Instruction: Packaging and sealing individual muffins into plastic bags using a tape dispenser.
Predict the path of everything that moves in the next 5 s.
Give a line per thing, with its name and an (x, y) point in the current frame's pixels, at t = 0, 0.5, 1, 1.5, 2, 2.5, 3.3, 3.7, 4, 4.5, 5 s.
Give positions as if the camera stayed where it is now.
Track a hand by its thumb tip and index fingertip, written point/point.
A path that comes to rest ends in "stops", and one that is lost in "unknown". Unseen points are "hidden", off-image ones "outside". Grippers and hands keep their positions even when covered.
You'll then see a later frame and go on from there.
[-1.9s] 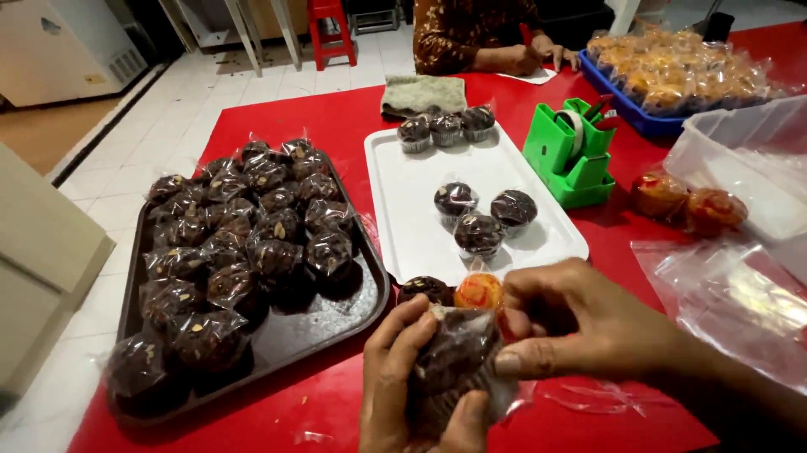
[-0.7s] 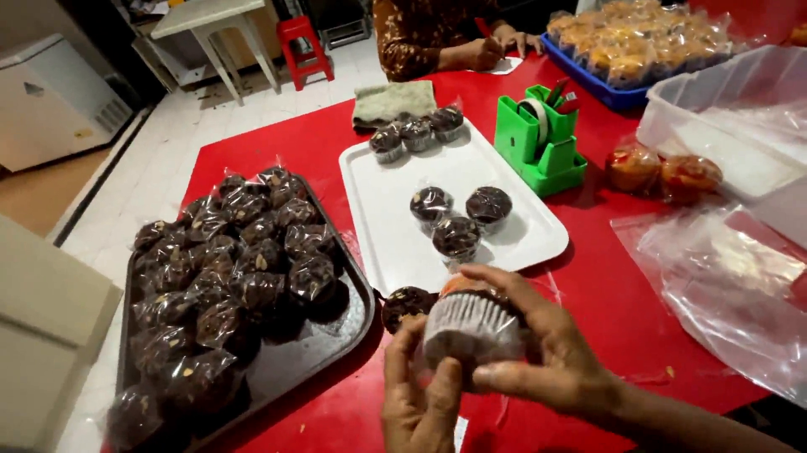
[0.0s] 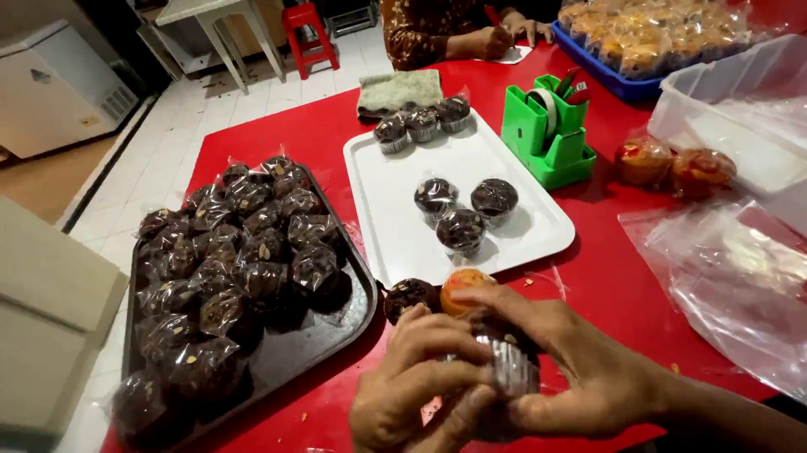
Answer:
chocolate muffin in clear plastic bag: (498, 367) (474, 360) (459, 344) (471, 350) (488, 330) (474, 316) (482, 322) (479, 302) (513, 269) (545, 204) (554, 209)
left hand: (491, 392)/(486, 381) (472, 387)/(454, 299) (434, 360)/(435, 303) (498, 384)/(453, 305) (518, 363)/(490, 292) (475, 325)/(456, 281) (512, 352)/(467, 284) (503, 320)/(476, 268) (537, 290)/(510, 214) (555, 228)/(532, 160) (583, 200)/(564, 139)
right hand: (503, 413)/(448, 299) (480, 413)/(463, 298) (508, 383)/(489, 364) (500, 367)/(498, 320) (499, 325)/(500, 279) (509, 347)/(496, 332) (506, 337)/(506, 306) (555, 195)/(543, 192) (562, 137)/(580, 148) (562, 141)/(566, 139) (566, 156)/(564, 160)

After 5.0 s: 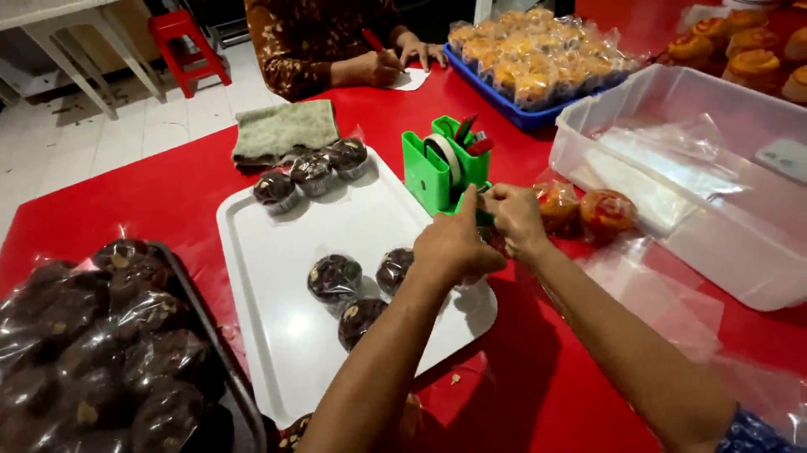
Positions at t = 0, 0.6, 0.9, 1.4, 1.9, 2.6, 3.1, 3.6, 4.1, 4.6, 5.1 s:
chocolate muffin in clear plastic bag: (472, 274) (478, 242) (460, 358) outside outside outside outside outside outside outside outside
left hand: (501, 266)/(472, 192) (513, 265)/(490, 238) (481, 365)/(466, 325) outside/(437, 413) outside/(411, 437) outside outside outside outside outside outside
right hand: (476, 197)/(475, 201) (507, 195)/(507, 204) (527, 369)/(529, 391) outside outside outside outside outside outside outside outside

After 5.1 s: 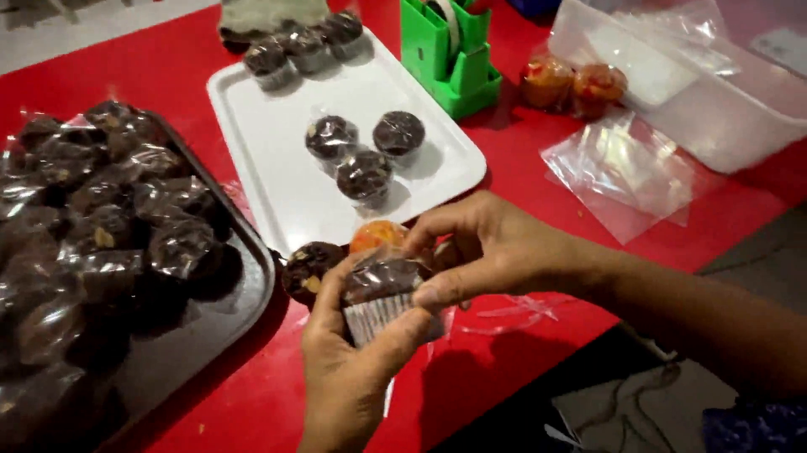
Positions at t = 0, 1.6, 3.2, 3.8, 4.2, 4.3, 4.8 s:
chocolate muffin in clear plastic bag: (385, 297) (317, 357) hidden hidden hidden (119, 376) hidden
left hand: (423, 312)/(387, 254) (303, 362)/(296, 300) unknown
right hand: (424, 304)/(406, 275) (506, 222)/(480, 197) outside/(580, 446) (517, 401)/(513, 396) (543, 434)/(546, 425) outside (804, 86)/(728, 58)

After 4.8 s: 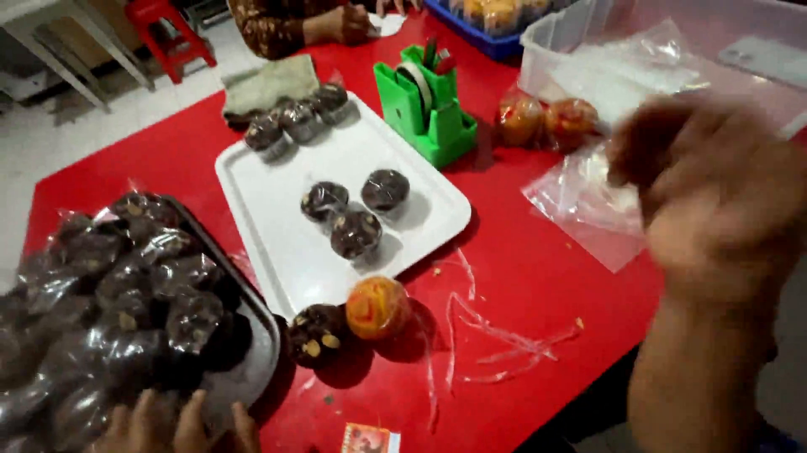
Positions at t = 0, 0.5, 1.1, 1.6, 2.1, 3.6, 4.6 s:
chocolate muffin in clear plastic bag: (324, 203) (324, 203) (324, 203) (324, 203) (324, 203) (356, 276) (344, 326)
left hand: (236, 405)/(202, 392) (347, 251)/(330, 218) (443, 149)/(427, 101) (441, 150)/(444, 106) (443, 151)/(449, 110) (299, 326)/(252, 270) (325, 418)/(302, 350)
right hand: (694, 145)/(634, 122) (448, 85)/(473, 95) (446, 109)/(444, 104) (453, 133)/(456, 128) (456, 137)/(459, 139) (366, 305)/(360, 180) (339, 389)/(375, 283)

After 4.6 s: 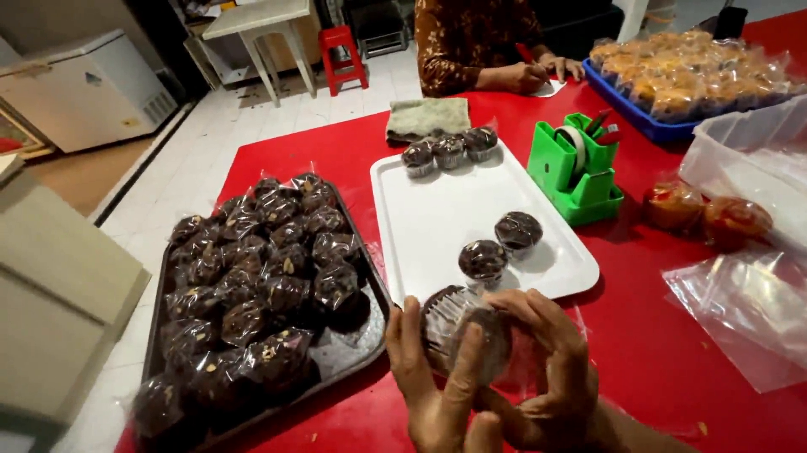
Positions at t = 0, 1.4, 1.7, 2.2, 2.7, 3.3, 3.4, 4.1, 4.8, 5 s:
chocolate muffin in clear plastic bag: (464, 335) (461, 381) (477, 382) (484, 388) (489, 394) (484, 384) (479, 375) (474, 375) (460, 376) (472, 382)
left hand: (477, 392)/(472, 331) (430, 382)/(423, 329) (458, 382)/(457, 329) (468, 373)/(473, 326) (496, 394)/(487, 334) (496, 392)/(476, 335) (491, 384)/(470, 332) (474, 384)/(461, 328) (462, 386)/(445, 325) (464, 393)/(449, 330)
right hand: (470, 380)/(536, 302) (517, 400)/(508, 366) (492, 396)/(520, 402) (500, 393)/(532, 391) (517, 393)/(534, 396) (516, 386)/(549, 387) (508, 381)/(536, 385) (494, 369)/(504, 367) (481, 360)/(501, 376) (487, 344)/(507, 362)

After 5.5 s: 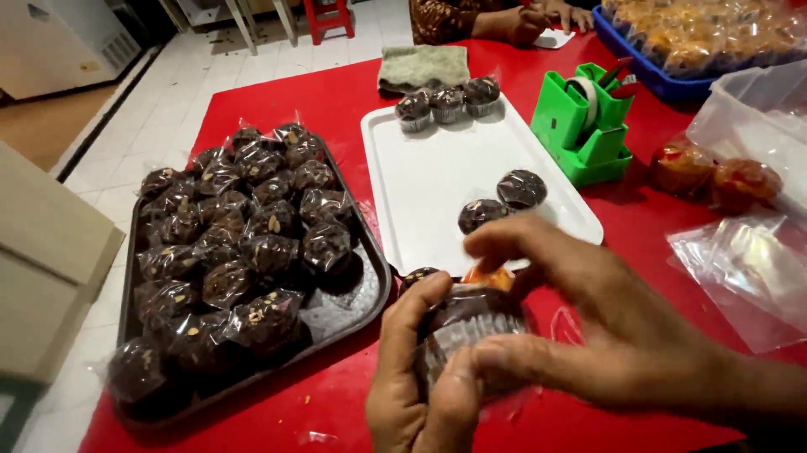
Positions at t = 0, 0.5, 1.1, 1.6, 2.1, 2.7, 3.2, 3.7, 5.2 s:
chocolate muffin in clear plastic bag: (473, 337) (473, 327) (474, 324) (457, 315) (483, 312) (501, 317) (509, 336) (507, 332) (594, 191)
left hand: (464, 361)/(448, 283) (443, 319)/(443, 273) (388, 314)/(429, 261) (414, 319)/(401, 265) (467, 355)/(409, 255) (498, 347)/(454, 279) (482, 346)/(486, 343) (490, 361)/(472, 272) (618, 200)/(586, 129)
right hand: (493, 342)/(468, 255) (516, 248)/(480, 230) (551, 237)/(492, 223) (526, 232)/(483, 220) (510, 339)/(496, 251) (494, 371)/(508, 253) (484, 392)/(512, 257) (493, 392)/(527, 263) (606, 123)/(604, 131)

